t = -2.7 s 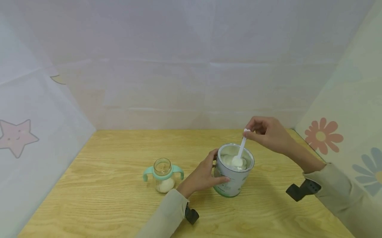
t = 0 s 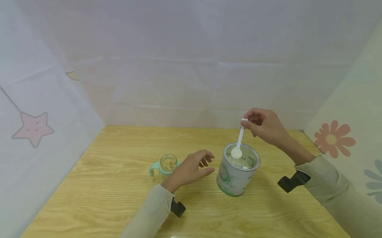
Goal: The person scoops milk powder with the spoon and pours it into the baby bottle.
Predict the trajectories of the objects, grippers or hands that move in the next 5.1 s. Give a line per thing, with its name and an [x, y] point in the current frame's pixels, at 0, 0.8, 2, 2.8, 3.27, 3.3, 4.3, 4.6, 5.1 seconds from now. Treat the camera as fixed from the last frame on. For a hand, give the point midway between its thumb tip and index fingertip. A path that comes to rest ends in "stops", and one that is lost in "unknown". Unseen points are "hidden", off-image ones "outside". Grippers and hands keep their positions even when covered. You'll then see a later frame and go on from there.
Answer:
white plastic measuring spoon: [240, 139] [237, 139] [226, 137] [217, 137] [210, 140] [210, 140] [202, 141] [197, 141] [190, 141]
left hand: [218, 165] [204, 159] [174, 153] [170, 161] [170, 166] stops
right hand: [246, 124] [243, 123] [231, 121] [221, 121] [214, 123] [213, 123] [206, 124] [200, 125] [193, 125]

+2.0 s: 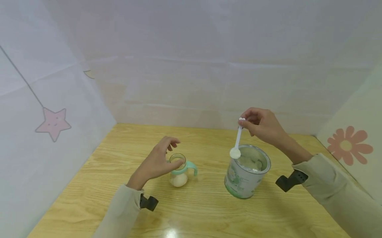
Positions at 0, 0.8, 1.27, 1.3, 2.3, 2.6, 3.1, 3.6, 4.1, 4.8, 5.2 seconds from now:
white plastic measuring spoon: [238, 139] [229, 138] [222, 141] [222, 141] [214, 141] [209, 141] [202, 141] [194, 141] [189, 142] [184, 144] [183, 147]
left hand: [185, 153] [181, 161] [181, 165] [181, 165] [183, 166] stops
right hand: [244, 123] [234, 122] [226, 124] [226, 124] [218, 125] [213, 125] [206, 125] [199, 126] [193, 127] [190, 131] [189, 135]

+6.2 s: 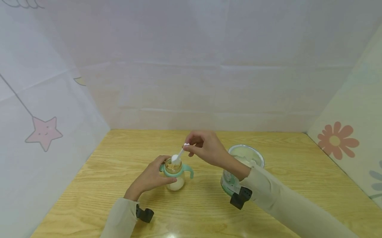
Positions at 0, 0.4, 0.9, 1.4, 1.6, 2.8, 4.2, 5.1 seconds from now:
white plastic measuring spoon: [180, 153] [179, 156] [180, 158] [180, 160] [181, 161] [181, 163] [183, 155] [186, 151]
right hand: [188, 149] [188, 155] [189, 158] [191, 162] [191, 163] [192, 165] [192, 152] [194, 142]

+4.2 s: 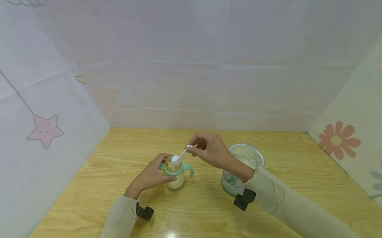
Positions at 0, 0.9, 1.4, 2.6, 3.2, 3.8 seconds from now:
white plastic measuring spoon: [182, 154] [185, 150] [192, 148] [212, 146] [221, 145] [232, 143]
left hand: [178, 167] [181, 164] [185, 162] [197, 158] [203, 156] [212, 157]
right hand: [191, 150] [194, 140] [201, 138] [222, 135] [230, 133] [241, 130]

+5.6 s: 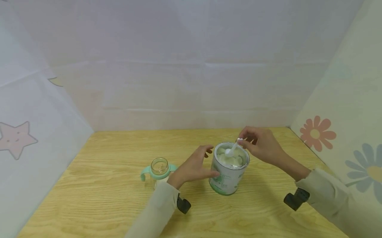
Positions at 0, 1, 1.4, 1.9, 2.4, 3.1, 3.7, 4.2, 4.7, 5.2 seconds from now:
white plastic measuring spoon: [234, 147] [229, 151] [228, 153] [227, 154] [226, 157] [225, 159] [227, 157] [230, 155] [231, 153] [232, 153]
right hand: [243, 143] [238, 152] [237, 153] [236, 155] [235, 158] [233, 159] [233, 154] [237, 146] [238, 143] [239, 143]

